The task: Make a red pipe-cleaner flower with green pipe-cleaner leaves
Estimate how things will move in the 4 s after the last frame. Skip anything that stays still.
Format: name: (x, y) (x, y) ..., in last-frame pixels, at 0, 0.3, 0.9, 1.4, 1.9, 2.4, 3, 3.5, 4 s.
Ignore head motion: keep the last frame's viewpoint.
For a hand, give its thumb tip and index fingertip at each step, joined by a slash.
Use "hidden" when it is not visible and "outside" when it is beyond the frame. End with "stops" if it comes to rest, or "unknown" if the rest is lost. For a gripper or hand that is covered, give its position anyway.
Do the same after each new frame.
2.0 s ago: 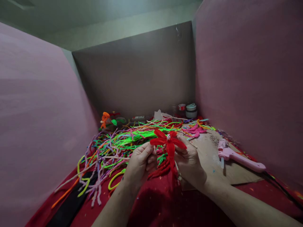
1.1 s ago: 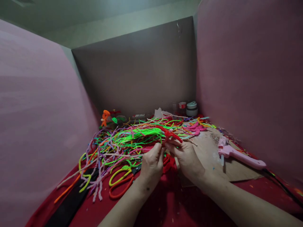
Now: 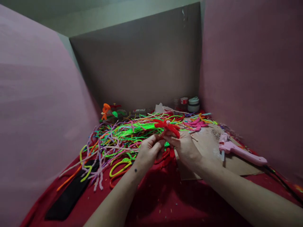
red pipe-cleaner flower: (167, 128) (162, 115) (162, 125) (161, 124) (160, 124) (161, 124) stops
left hand: (166, 140)/(164, 145) (162, 127)/(159, 134) (160, 135)/(161, 138) (159, 137)/(159, 144) (158, 134)/(159, 141) (158, 136)/(161, 142) (159, 136)/(162, 142) (160, 136)/(162, 140) (162, 139)/(162, 145)
right hand: (164, 134)/(161, 135) (160, 123)/(157, 124) (160, 135)/(160, 131) (158, 135)/(157, 132) (159, 135)/(158, 132) (159, 136)/(157, 132) (160, 136)/(159, 133) stops

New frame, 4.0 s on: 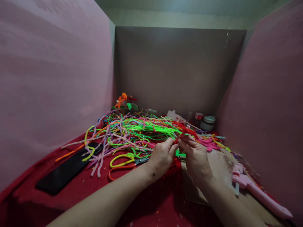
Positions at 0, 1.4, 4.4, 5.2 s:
left hand: (178, 145)/(176, 152) (178, 142)/(177, 149) (177, 139)/(178, 138) (175, 146)/(177, 148)

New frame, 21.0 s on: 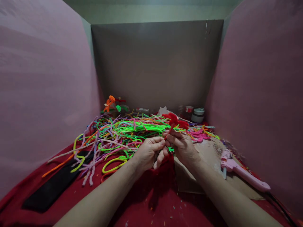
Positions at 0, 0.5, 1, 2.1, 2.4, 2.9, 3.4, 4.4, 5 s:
red pipe-cleaner flower: (174, 122) (186, 111) (202, 108) (177, 124) (175, 126) (176, 126) (178, 129) (175, 126) (176, 126)
green pipe-cleaner leaf: hidden (175, 146) (174, 143) (165, 123) (164, 124) (169, 124) (168, 123) (164, 123) (165, 122)
left hand: (167, 141)/(169, 146) (165, 141)/(167, 149) (165, 147)/(165, 148) (167, 139)/(161, 139) (167, 140)/(160, 141) (164, 145)/(166, 144) (163, 142)/(166, 144) stops
right hand: (167, 137)/(166, 135) (175, 126)/(179, 126) (190, 119)/(191, 119) (167, 140)/(168, 139) (166, 142)/(168, 142) (166, 140)/(167, 140) (166, 140)/(164, 142) (167, 139)/(163, 142) (167, 139)/(162, 140)

